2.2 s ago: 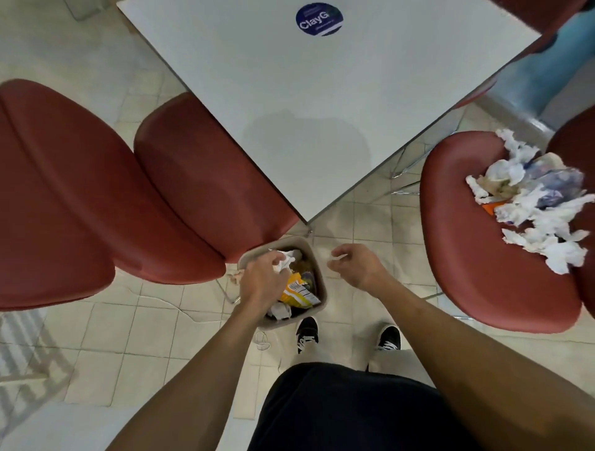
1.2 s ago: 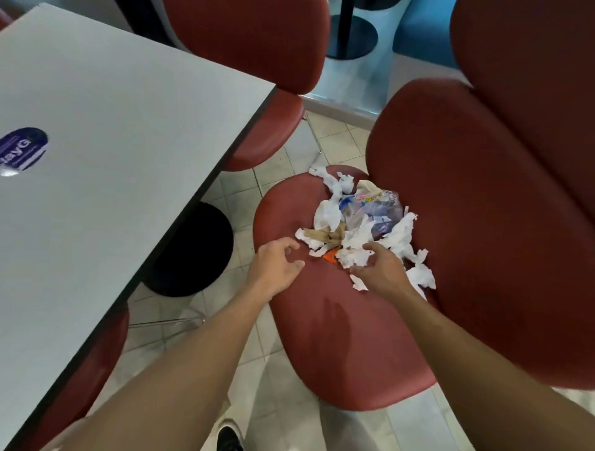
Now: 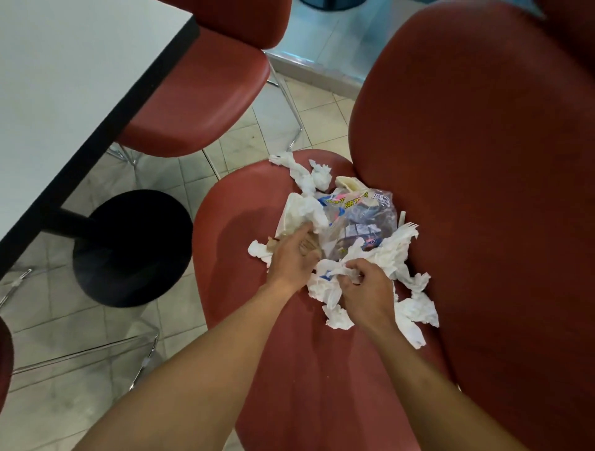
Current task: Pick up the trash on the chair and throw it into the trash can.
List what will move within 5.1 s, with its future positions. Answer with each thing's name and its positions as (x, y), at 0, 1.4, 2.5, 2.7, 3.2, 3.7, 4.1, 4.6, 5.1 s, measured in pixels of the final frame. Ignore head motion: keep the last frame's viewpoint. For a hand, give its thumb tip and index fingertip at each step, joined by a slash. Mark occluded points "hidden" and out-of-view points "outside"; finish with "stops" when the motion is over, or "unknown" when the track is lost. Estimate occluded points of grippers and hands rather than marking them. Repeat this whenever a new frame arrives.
crumpled brown paper: (305, 245) outside outside outside outside outside outside hidden hidden
large white tissue: (337, 270) (154, 430) outside outside outside stops
left hand: (318, 255)/(319, 235) outside outside outside outside outside outside outside (280, 341)/(284, 322)
right hand: (341, 275)/(343, 265) outside outside outside outside outside outside outside (334, 372)/(338, 334)

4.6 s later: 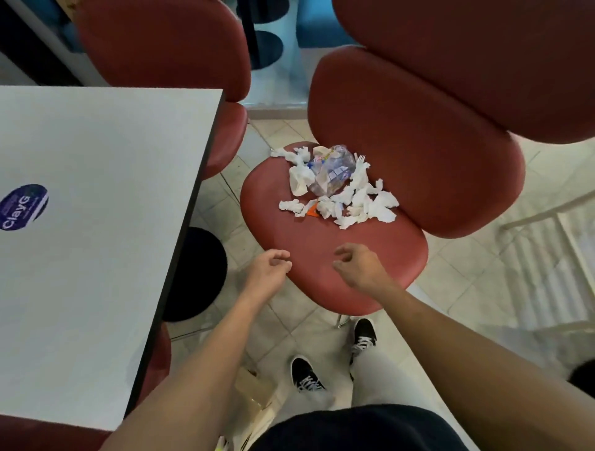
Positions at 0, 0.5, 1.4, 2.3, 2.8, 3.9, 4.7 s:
orange and white wrapper: (311, 210) (311, 210) (326, 214) (311, 218) (283, 263) outside outside
small white plastic cup: (325, 207) (325, 207) (337, 209) (342, 206) (317, 252) (162, 450) outside
small blue and pink packet: hidden hidden (319, 230) (330, 207) stops
left hand: (290, 263)/(292, 256) (321, 205)/(319, 199) (331, 211)/(329, 208) (318, 215)/(312, 210) (290, 266)/(286, 261) outside outside
right hand: (338, 261)/(333, 252) (348, 204)/(344, 196) (336, 212)/(335, 201) (337, 214)/(343, 192) (311, 266)/(319, 230) outside/(155, 417) outside/(163, 449)

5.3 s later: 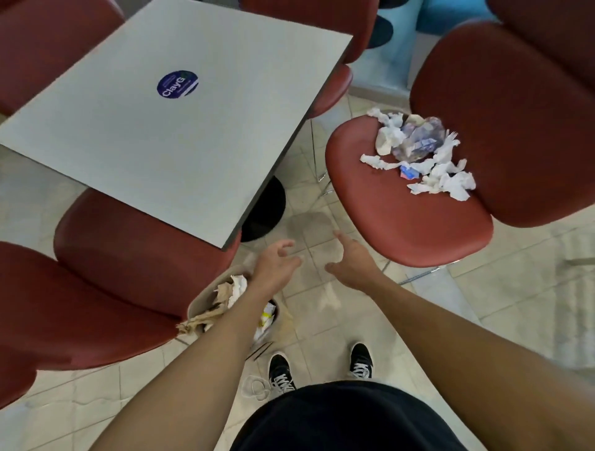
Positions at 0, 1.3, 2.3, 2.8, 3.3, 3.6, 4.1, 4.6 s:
twisted white tissue: (377, 162) (377, 162) (383, 172) (396, 161) (391, 169) (371, 188) (326, 224) (249, 283)
small crumpled white tissue: hidden (455, 152) (431, 177) (433, 158) (425, 166) (402, 186) (365, 218) (284, 267)
left hand: (302, 256)/(294, 242) (412, 151)/(405, 144) (381, 171)/(380, 168) (397, 158)/(396, 158) (397, 169)/(396, 168) (374, 189)/(371, 188) (332, 231)/(327, 230) (251, 298)/(245, 300)
right hand: (328, 264)/(335, 229) (448, 161)/(453, 149) (438, 174)/(432, 172) (434, 155)/(430, 155) (426, 163)/(424, 161) (405, 181)/(404, 181) (368, 209)/(365, 209) (281, 260)/(285, 258)

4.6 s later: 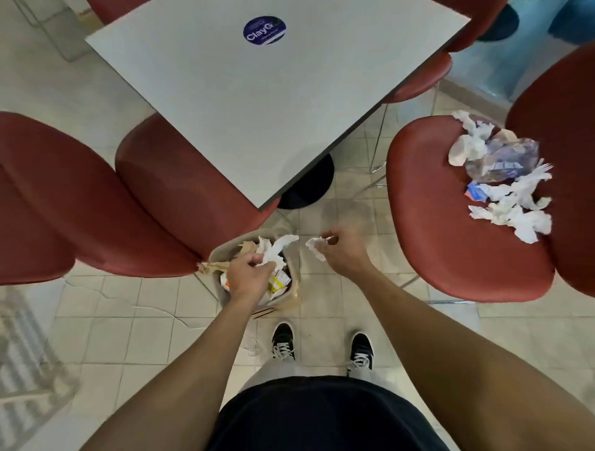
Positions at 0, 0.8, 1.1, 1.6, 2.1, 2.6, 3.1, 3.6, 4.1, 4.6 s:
twisted white tissue: (276, 249) (246, 263) (246, 263) (246, 263) hidden hidden hidden hidden hidden hidden
small crumpled white tissue: (316, 246) (256, 277) hidden hidden hidden hidden hidden hidden hidden hidden
small white tissue scrap: (479, 213) (479, 213) (479, 213) (479, 213) (479, 213) (479, 213) (479, 213) (484, 215) (492, 215) (468, 206)
crumpled white tissue: (500, 216) (500, 216) (500, 216) (500, 216) (500, 216) (500, 216) (500, 216) (511, 226) (512, 229) (503, 212)
left hand: (274, 265)/(268, 264) (244, 279)/(240, 269) (281, 262)/(281, 254) (392, 242)/(391, 233) (472, 217)/(468, 210) (520, 198)/(516, 192) (520, 203)/(516, 197) (492, 218)/(481, 205) (483, 211)/(491, 213) (465, 203)/(467, 200)
right hand: (316, 239)/(319, 238) (267, 268)/(274, 259) (309, 255)/(314, 247) (436, 243)/(436, 234) (527, 224)/(525, 217) (568, 207)/(565, 202) (552, 217)/(551, 210) (528, 232)/(522, 220) (533, 232)/(524, 226) (529, 218)/(520, 212)

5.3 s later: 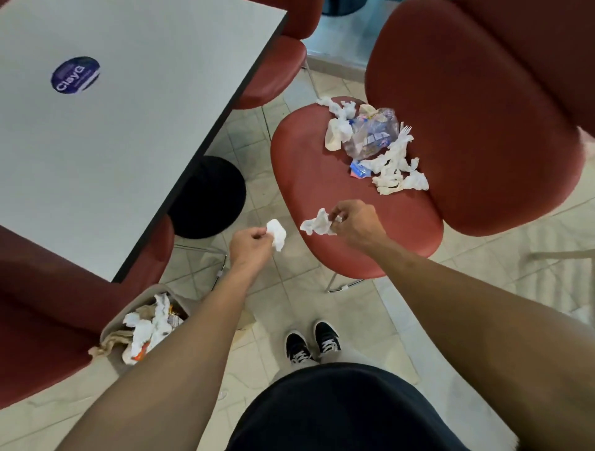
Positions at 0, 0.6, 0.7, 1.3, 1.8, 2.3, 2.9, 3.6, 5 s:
small white tissue scrap: (276, 234) (186, 324) (166, 339) (119, 348) hidden hidden hidden hidden hidden
crumpled white tissue: (318, 223) (222, 287) (199, 303) (124, 363) hidden hidden hidden hidden (132, 356)
clear printed plastic bag: (372, 133) (372, 133) (372, 133) (372, 133) (372, 133) (372, 133) (372, 133) (378, 137) (239, 267)
white tissue wad: (416, 181) (416, 181) (416, 181) (416, 181) (416, 181) (416, 181) (416, 181) (415, 189) (295, 263)
left hand: (267, 236)/(276, 235) (174, 330)/(175, 324) (152, 346)/(154, 340) (106, 384)/(106, 381) (149, 323)/(152, 319) (272, 215)/(276, 211) (366, 129)/(363, 121) (366, 130)/(370, 131) (213, 274)/(216, 275)
right hand: (333, 225)/(328, 221) (245, 279)/(238, 280) (223, 293)/(216, 295) (154, 348)/(142, 351) (205, 299)/(201, 290) (341, 198)/(339, 186) (409, 173)/(409, 163) (420, 192)/(415, 186) (302, 262)/(295, 256)

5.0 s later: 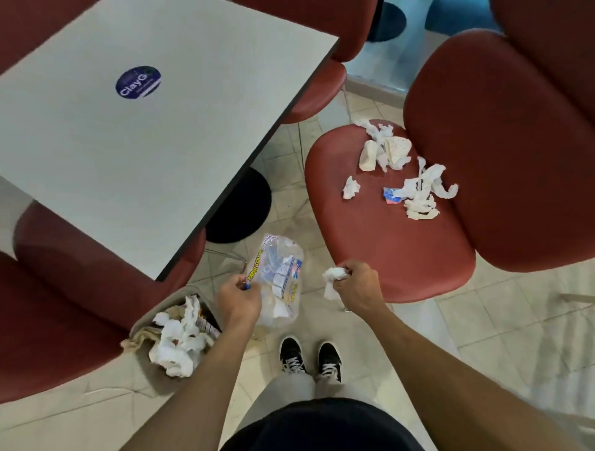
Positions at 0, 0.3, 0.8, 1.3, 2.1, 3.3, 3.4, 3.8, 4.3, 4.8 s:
clear printed plastic bag: (276, 278) (212, 313) (157, 339) (163, 328) (163, 328) hidden hidden hidden hidden hidden
white tissue wad: (334, 281) (286, 301) (197, 343) (173, 346) (189, 346) hidden hidden hidden hidden hidden
left hand: (252, 283)/(255, 284) (187, 331)/(188, 331) (137, 365)/(137, 367) (169, 359)/(148, 344) (178, 337)/(174, 330) (357, 197)/(353, 189) (371, 193)/(368, 185) (393, 188)/(395, 182) (387, 200)/(384, 199) (393, 210)/(386, 205)
right hand: (340, 281)/(333, 274) (294, 300)/(287, 295) (206, 343)/(200, 336) (182, 348)/(176, 337) (215, 340)/(211, 298) (403, 211)/(408, 197) (413, 209)/(415, 194) (424, 218)/(419, 201) (423, 220)/(417, 215) (420, 226)/(416, 220)

